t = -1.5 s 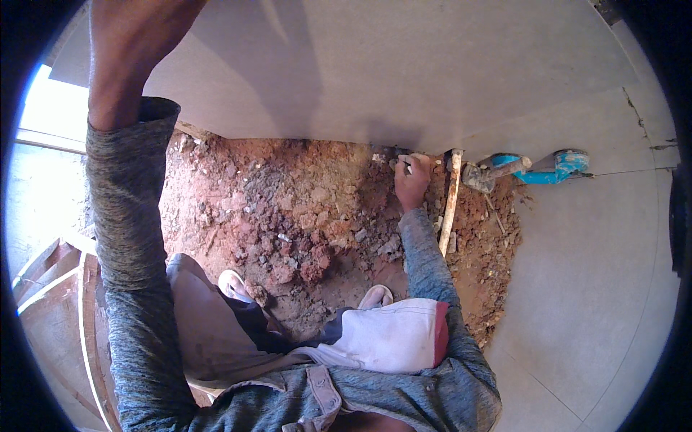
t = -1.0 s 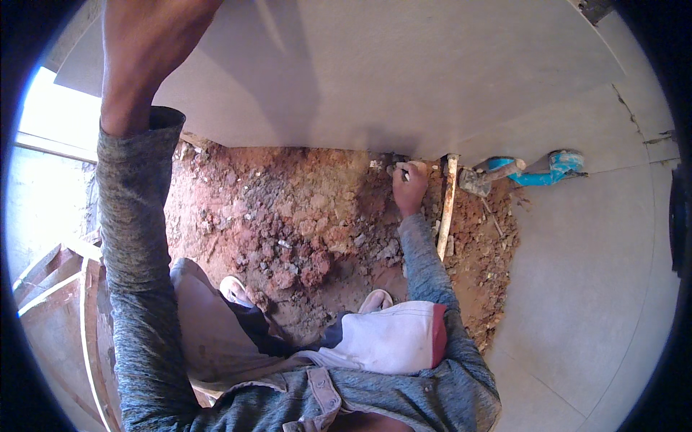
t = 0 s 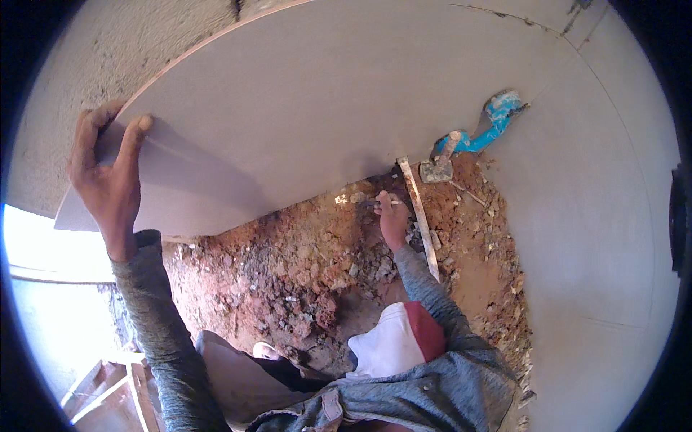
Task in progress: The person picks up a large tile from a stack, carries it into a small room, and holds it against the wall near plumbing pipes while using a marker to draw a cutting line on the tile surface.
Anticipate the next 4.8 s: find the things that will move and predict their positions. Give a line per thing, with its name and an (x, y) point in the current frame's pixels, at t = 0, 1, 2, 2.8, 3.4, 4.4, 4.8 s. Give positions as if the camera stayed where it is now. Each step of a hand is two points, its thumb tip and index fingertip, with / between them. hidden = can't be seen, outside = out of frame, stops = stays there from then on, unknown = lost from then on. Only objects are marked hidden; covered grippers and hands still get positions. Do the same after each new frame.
large grey tile: (270, 124) (278, 132) (260, 129) (244, 155) (243, 155) (254, 141) (250, 139)
black and white marker: (394, 202) (408, 186) (399, 147) (402, 139) (398, 139) (403, 134) (400, 132)
left hand: (140, 122)/(125, 109) (137, 122)/(119, 114) (134, 150)/(113, 144) (132, 176)/(102, 163) (117, 174)/(104, 180) (117, 148)/(105, 157) (118, 151)/(106, 160)
right hand: (384, 193)/(379, 200) (400, 179)/(396, 179) (388, 139)/(393, 126) (385, 134)/(392, 130) (385, 130)/(391, 136) (388, 125)/(391, 124) (387, 126)/(391, 125)

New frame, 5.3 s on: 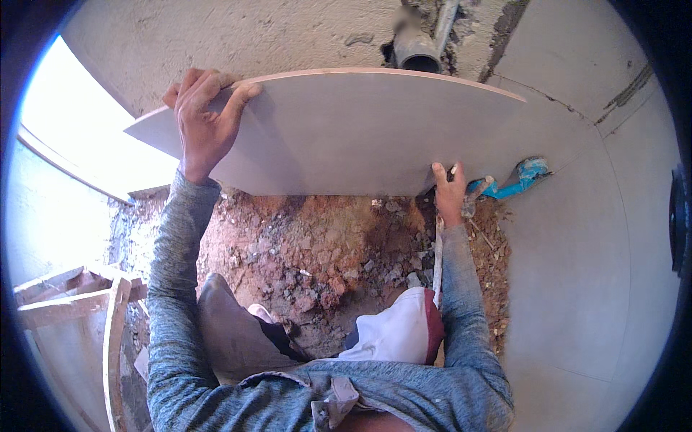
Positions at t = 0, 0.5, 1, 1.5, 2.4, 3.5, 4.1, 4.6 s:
large grey tile: (330, 135) (293, 142) (317, 159) (341, 149) (356, 126) (361, 125) (359, 118) (353, 121)
black and white marker: (452, 173) (443, 182) (432, 194) (452, 193) (455, 166) stops
left hand: (250, 89)/(235, 86) (169, 98)/(159, 91) (171, 112)/(159, 110) (209, 98)/(197, 97) (246, 68)/(236, 63) (248, 63)/(238, 58) (253, 62)/(245, 57) (271, 61)/(252, 57)
right hand: (435, 164)/(446, 160) (423, 173)/(433, 172) (414, 186)/(422, 177) (434, 183)/(439, 174) (439, 157)/(448, 155) (434, 152)/(441, 150) stops

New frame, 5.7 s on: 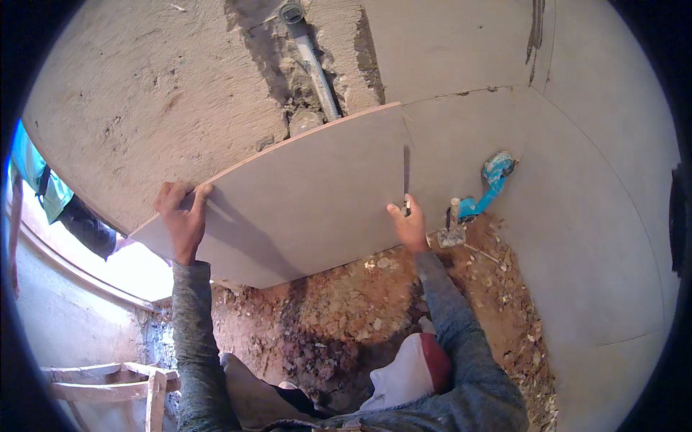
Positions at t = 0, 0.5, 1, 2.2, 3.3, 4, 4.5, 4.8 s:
large grey tile: (297, 205) (296, 205) (299, 201) (302, 201) (293, 233) (286, 236) (261, 248) (252, 250)
black and white marker: (407, 207) (421, 216) (420, 217) (404, 214) (408, 222) (408, 218) (406, 232) (401, 238)
left hand: (207, 189)/(196, 191) (207, 190)/(196, 192) (203, 188)/(194, 190) (195, 193)/(187, 201) (201, 236)/(183, 238) (191, 229)/(178, 236) (152, 229)/(144, 233) (142, 239)/(132, 236)
right hand: (390, 207)/(399, 199) (410, 211)/(413, 202) (411, 212)/(410, 207) (392, 209)/(398, 198) (392, 221)/(405, 221) (394, 217)/(402, 215) (384, 229)/(394, 228) (378, 238)/(390, 240)

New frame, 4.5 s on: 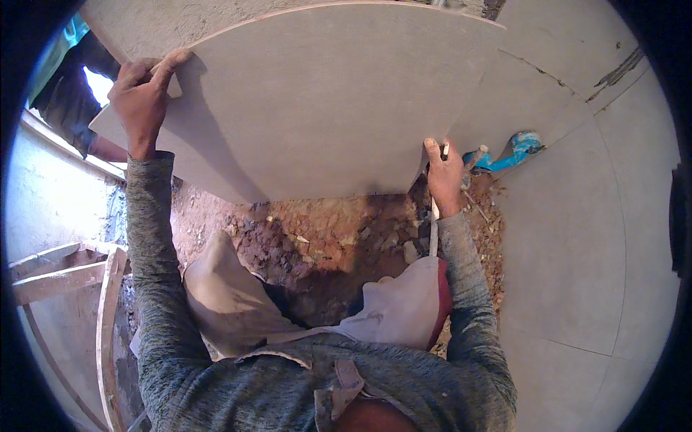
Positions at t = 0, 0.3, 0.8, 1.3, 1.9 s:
large grey tile: (308, 108) (298, 106) (263, 118) (261, 113) (264, 107)
black and white marker: (446, 151) (439, 155) (408, 154) (397, 135) (400, 131)
left hand: (179, 56)/(164, 62) (160, 66)/(147, 64) (147, 77)/(134, 85) (161, 61)/(152, 73) (180, 59)/(165, 61)
right hand: (429, 139)/(433, 144) (420, 145)/(425, 152) (389, 146)/(398, 156) (378, 127)/(384, 132) (381, 128)/(386, 129)

